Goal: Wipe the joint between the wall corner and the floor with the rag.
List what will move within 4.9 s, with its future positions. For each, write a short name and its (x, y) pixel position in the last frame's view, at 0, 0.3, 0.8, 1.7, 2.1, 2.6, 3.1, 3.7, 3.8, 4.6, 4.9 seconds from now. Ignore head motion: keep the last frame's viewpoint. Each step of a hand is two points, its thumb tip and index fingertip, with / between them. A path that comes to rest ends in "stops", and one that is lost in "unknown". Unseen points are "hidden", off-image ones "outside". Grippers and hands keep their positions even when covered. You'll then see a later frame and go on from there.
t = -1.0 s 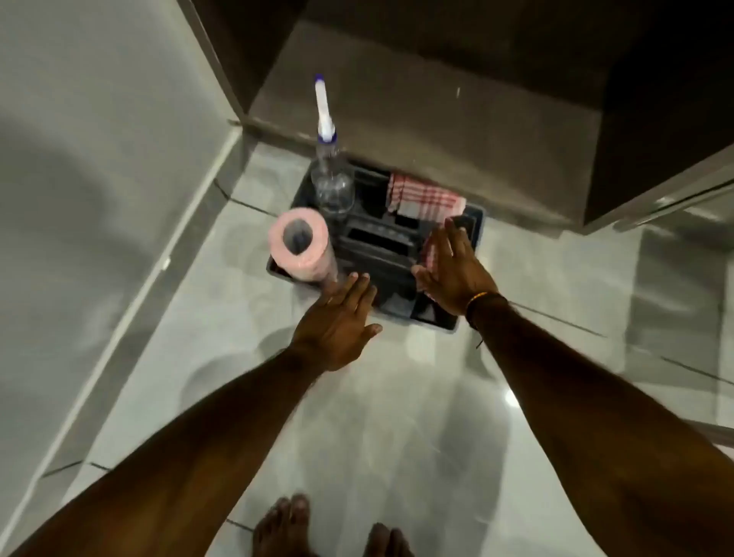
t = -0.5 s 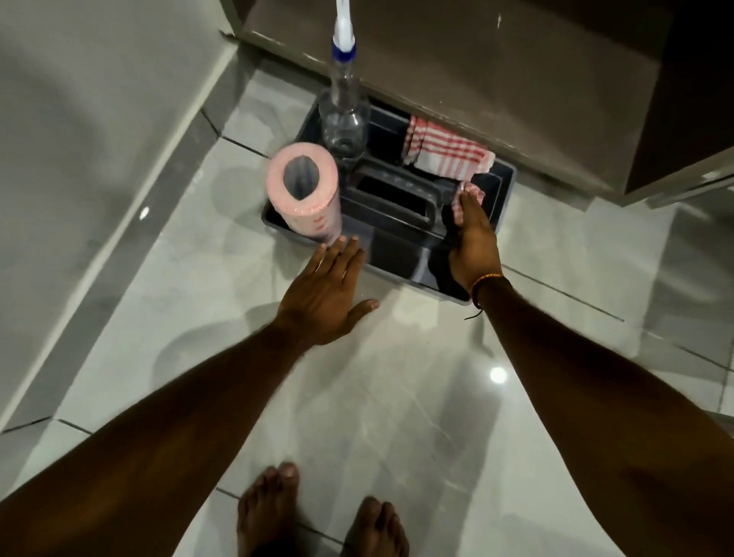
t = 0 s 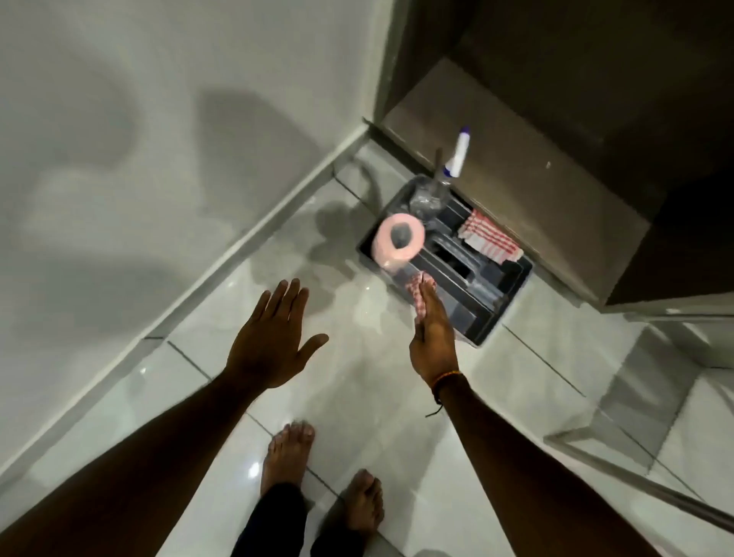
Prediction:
small red-and-white checked rag: (420, 293) (311, 272) (298, 259) (316, 205) (288, 235) (212, 302) (199, 313) (255, 262) (291, 228) (302, 218) (332, 192)
left hand: (324, 334)/(300, 289) (242, 355)/(217, 323) (239, 370)/(215, 344) (230, 355)/(212, 326) (228, 356)/(210, 328) (217, 369)/(198, 342) (215, 372)/(188, 349) (207, 382)/(179, 360) (208, 380)/(179, 358) (220, 363)/(184, 345) (218, 359)/(186, 346)
right hand: (427, 331)/(427, 286) (333, 316)/(311, 267) (277, 279)/(290, 255) (301, 217)/(312, 195) (280, 253)/(278, 230) (223, 326)/(200, 309) (208, 343)/(182, 325) (253, 285)/(241, 263) (280, 249)/(282, 223) (293, 242)/(294, 219) (313, 205)/(325, 188)

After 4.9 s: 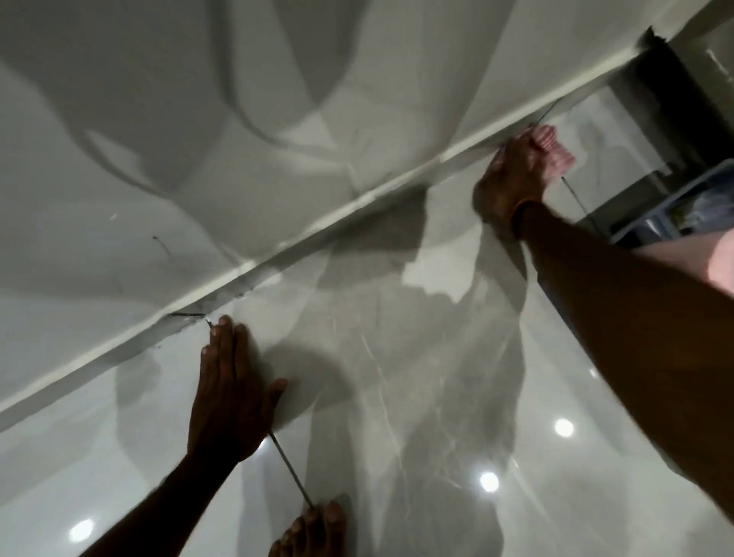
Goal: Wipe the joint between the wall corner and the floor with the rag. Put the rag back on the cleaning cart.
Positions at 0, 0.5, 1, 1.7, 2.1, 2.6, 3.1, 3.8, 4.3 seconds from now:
small red-and-white checked rag: (544, 154) (317, 270) (510, 169) (265, 296) (499, 173) (324, 261) (559, 148) (285, 299) (727, 440)
left hand: (283, 376)/(239, 332) (285, 371)/(240, 330) (282, 374)/(241, 331) (274, 392)/(233, 340) (277, 394)/(240, 340) (282, 396)/(242, 342) (279, 396)/(240, 339) (273, 393)/(241, 342) (600, 542)/(537, 403)
right hand: (501, 168)/(524, 146) (334, 318)/(302, 288) (462, 195)/(483, 166) (261, 358)/(243, 313) (464, 213)/(473, 172) (306, 316)/(301, 274) (505, 161)/(530, 137) (300, 352)/(266, 315) outside/(712, 429)

